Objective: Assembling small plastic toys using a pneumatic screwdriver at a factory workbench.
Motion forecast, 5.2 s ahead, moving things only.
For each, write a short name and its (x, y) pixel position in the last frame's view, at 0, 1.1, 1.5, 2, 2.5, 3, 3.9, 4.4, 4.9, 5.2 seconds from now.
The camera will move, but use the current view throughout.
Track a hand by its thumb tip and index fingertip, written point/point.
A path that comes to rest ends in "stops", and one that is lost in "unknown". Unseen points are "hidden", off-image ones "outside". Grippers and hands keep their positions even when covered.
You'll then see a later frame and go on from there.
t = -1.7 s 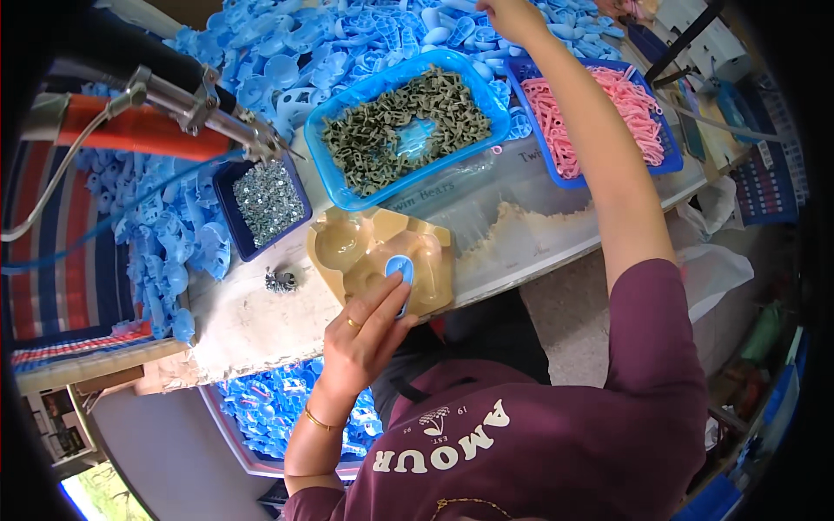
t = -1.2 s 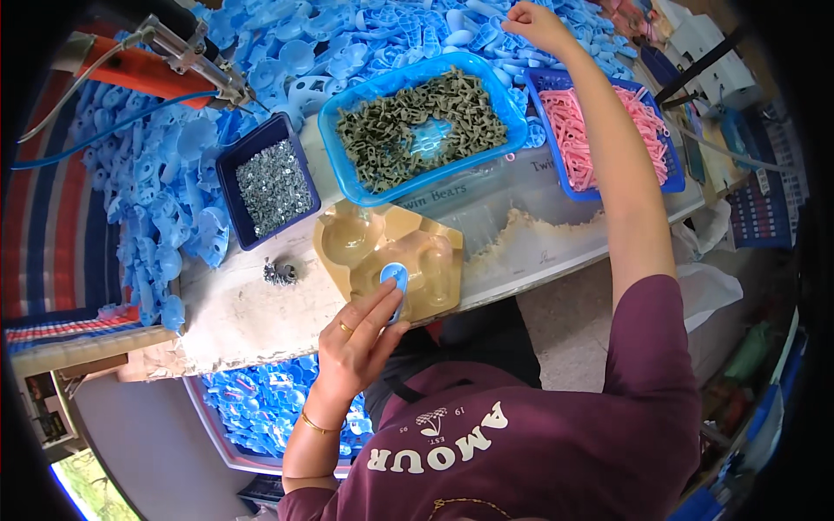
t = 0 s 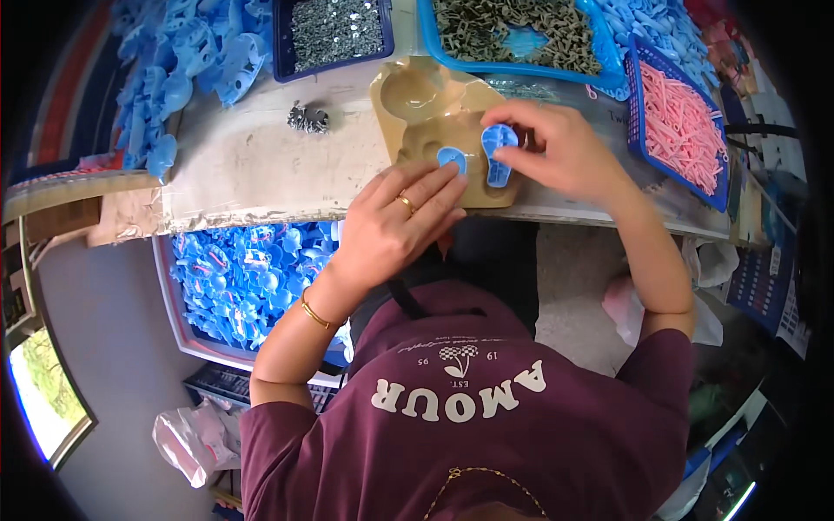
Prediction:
small blue plastic toy leg: (452, 163) (444, 185) stops
small blue plastic toy leg: (499, 152) (494, 168) (495, 183) stops
blue animal-shaped toy shell: hidden (234, 71) (194, 68) (460, 127) (459, 129) (458, 126) (457, 133) stops
small olive plastic crank: hidden hidden hidden hidden hidden hidden (527, 79) (492, 123) (491, 125) (483, 134)
pink plastic link rod: hidden hidden hidden hidden hidden hidden hidden hidden (675, 81) (507, 137)
left hand: (451, 209)/(461, 178) (294, 99)/(291, 77) (215, 99)/(204, 89) (446, 204)/(484, 173) (466, 171)/(464, 113) (471, 170)/(466, 113) (499, 111)/(487, 74) (463, 110)/(462, 102) (471, 110)/(472, 101) (481, 113)/(481, 108)
right hand: (503, 149)/(488, 120) (514, 141)/(507, 118) (514, 141)/(507, 132) (551, 97)/(544, 86) (511, 170)/(500, 116) (514, 136)/(505, 104) (519, 93)/(522, 75) (640, 108)/(642, 97) (666, 97)/(666, 92) (533, 146)/(524, 127)

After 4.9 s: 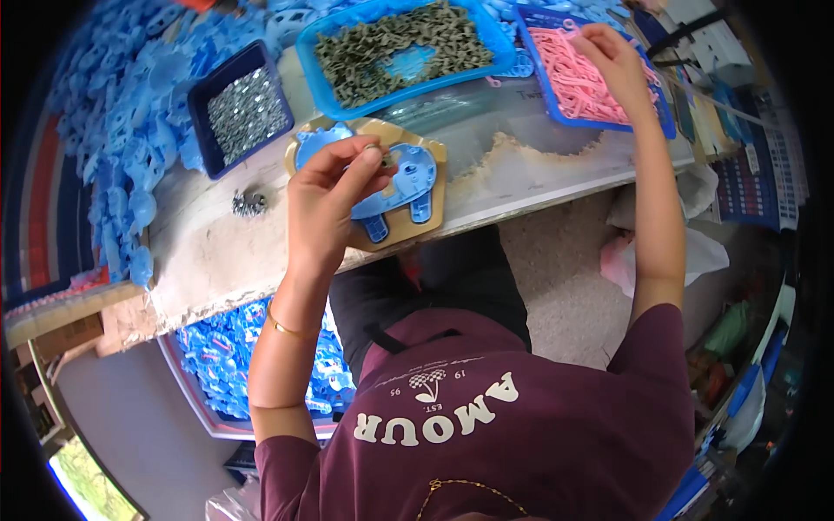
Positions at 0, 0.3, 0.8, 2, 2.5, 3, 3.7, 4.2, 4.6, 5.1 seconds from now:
small olive plastic crank: (386, 162) (387, 170) (393, 173) hidden hidden hidden (351, 200) stops
pink plastic link rod: (573, 31) (410, 164) (413, 166) hidden (386, 177) (372, 186) stops
orange electric screwdriver: (198, 4) (198, 4) (198, 4) hidden hidden hidden outside (215, 5) (263, 11) (300, 68)
left hand: (371, 152)/(375, 142) (382, 151)/(385, 144) (377, 155)/(382, 157) (366, 220)/(358, 200) (372, 223)/(362, 196) (375, 222)/(361, 198) (343, 212)/(337, 196) (280, 132)/(264, 128) (252, 123)/(247, 116) (342, 162)/(321, 158)
right hand: (571, 51)/(571, 47) (437, 163)/(423, 148) (424, 170)/(421, 162) (383, 188)/(376, 179) (411, 171)/(413, 164) (265, 145)/(250, 98) (166, 2)/outside (164, 103)/(174, 59) (197, 76)/(206, 44) (192, 102)/(196, 63)

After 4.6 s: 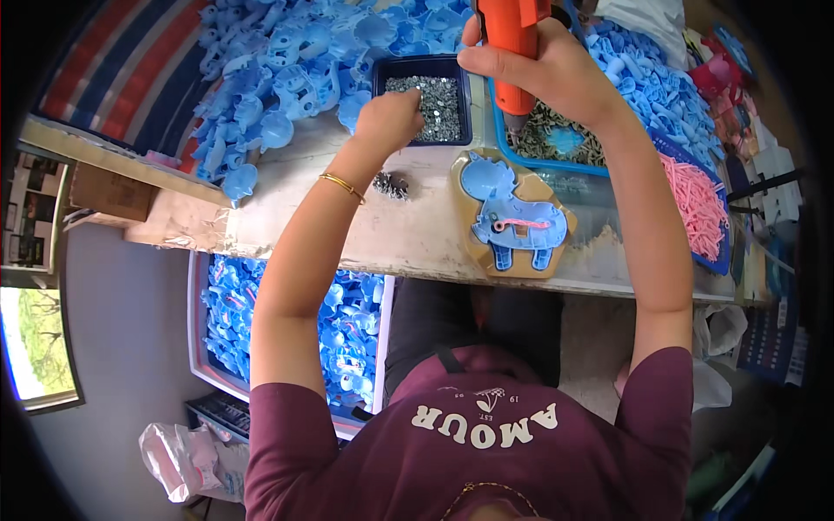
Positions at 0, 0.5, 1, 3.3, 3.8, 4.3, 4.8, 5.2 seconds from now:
small blue plastic toy leg: (502, 257) (502, 257) (502, 257) (502, 257) (502, 257) (464, 289) hidden hidden
small blue plastic toy leg: (541, 258) (541, 258) (541, 258) (541, 258) (541, 258) (519, 296) hidden hidden
blue animal-shaped toy shell: (512, 215) (512, 215) (512, 215) (512, 215) (512, 215) (509, 237) hidden hidden
pink plastic link rod: (521, 223) (521, 223) (521, 223) (521, 223) (521, 223) (514, 246) hidden hidden
orange electric screwdriver: (512, 46) (532, 111) (558, 148) hidden hidden (342, 26) stops
black and silver pneumatic screwdriver: hidden hidden hidden hidden (542, 151) (489, 35) outside outside
left hand: (415, 119)/(412, 110) (502, 194)/(488, 182) (530, 234)/(518, 214) (505, 261)/(513, 237) (503, 259)/(507, 240) (453, 268)/(458, 255) (325, 307)/(330, 271) (543, 238)/(563, 185)
right hand: (467, 62)/(471, 40) (484, 84)/(484, 55) (518, 119)/(514, 86) unknown

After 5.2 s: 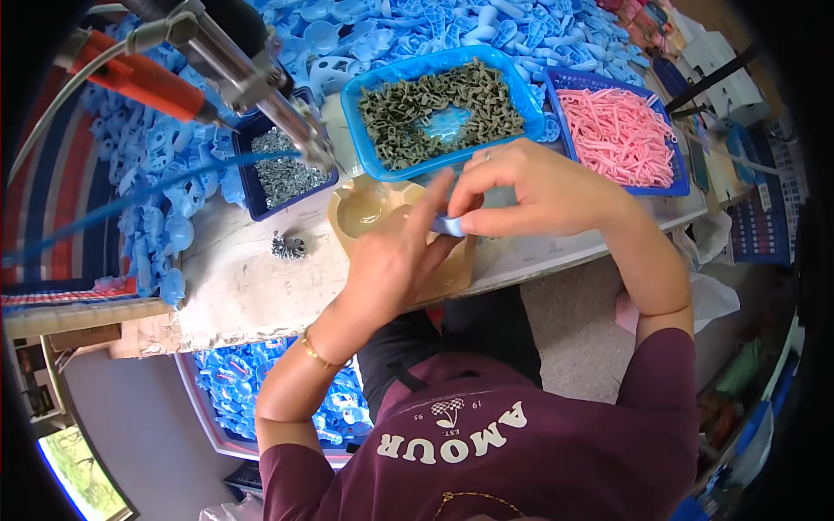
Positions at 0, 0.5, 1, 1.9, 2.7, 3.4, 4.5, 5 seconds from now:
small blue plastic toy leg: (448, 225) (416, 293) (408, 269) (408, 281) stops
small blue plastic toy leg: hidden hidden hidden (463, 242) (458, 256) (452, 270) stops
blue animal-shaped toy shell: hidden hidden hidden (175, 267) (369, 255) (420, 218) stops
left hand: (444, 249)/(442, 186) (411, 302)/(426, 267) (413, 297)/(411, 254) (192, 279)/(174, 274) (275, 293)/(288, 268) (431, 268)/(409, 213) (452, 271)/(417, 206) (447, 265)/(415, 204)
right hand: (473, 221)/(462, 211) (551, 37)/(550, 23) (548, 43)/(538, 25) (465, 218)/(454, 209) (414, 280)/(377, 254) (469, 248)/(446, 195) stops

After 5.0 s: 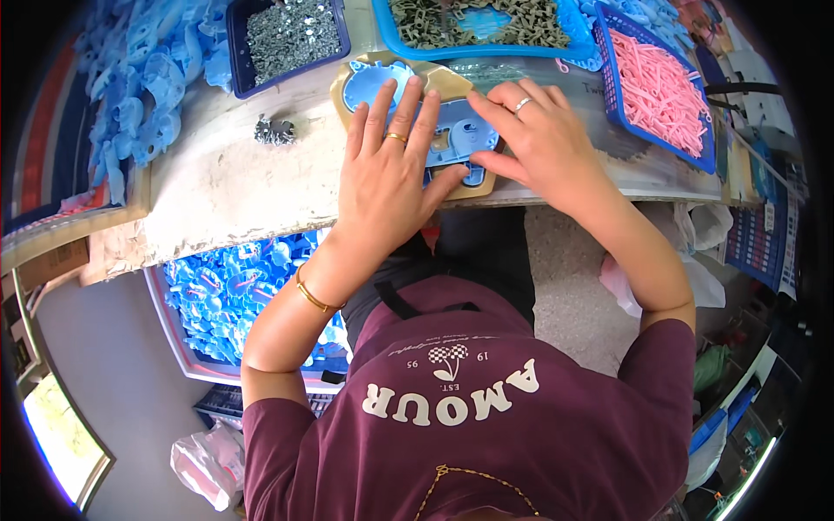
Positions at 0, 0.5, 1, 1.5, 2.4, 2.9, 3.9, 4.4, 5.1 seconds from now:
small olive plastic crank: hidden hidden (529, 9) (457, 96) (437, 118) (440, 142) (408, 144) stops
pink plastic link rod: hidden hidden hidden hidden (459, 131) (458, 140) (416, 142) (434, 135) (448, 131)
left hand: (462, 170)/(437, 93) (456, 178)/(434, 98) (466, 141)/(448, 73) (444, 94)/(439, 98) (433, 99)/(428, 113) (440, 110)/(438, 133) (388, 137)/(383, 130) (421, 182)/(414, 153) (415, 169)/(406, 145)
right hand: (485, 154)/(475, 97) (554, 17)/(547, 5) (535, 20)/(528, 7) (590, 63)/(592, 52) (471, 143)/(466, 130) (465, 145)/(463, 129) (432, 141)/(430, 133) (467, 135)/(468, 128) (271, 40)/outside

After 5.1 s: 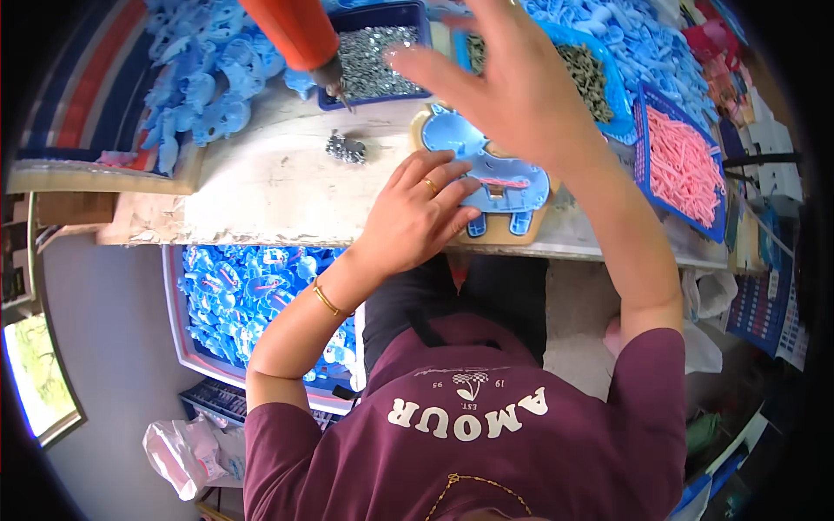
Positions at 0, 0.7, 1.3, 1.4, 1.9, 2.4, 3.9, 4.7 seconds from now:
orange electric screwdriver: (293, 26) (378, 24) (476, 37) (488, 53) (532, 89) (561, 101) (576, 107) (524, 86)
left hand: (472, 209)/(469, 185) (382, 82)/(357, 79) (429, 89)/(414, 81) (459, 121)/(442, 109) (507, 176)/(490, 160) (522, 190)/(508, 168) (513, 212)/(507, 187) (511, 210)/(508, 189)
right hand: (395, 64)/(390, 6) outside (456, 8)/outside (467, 20)/outside (497, 63)/(479, 26) (513, 86)/(490, 43) (529, 101)/(527, 74) (509, 69)/(493, 12)

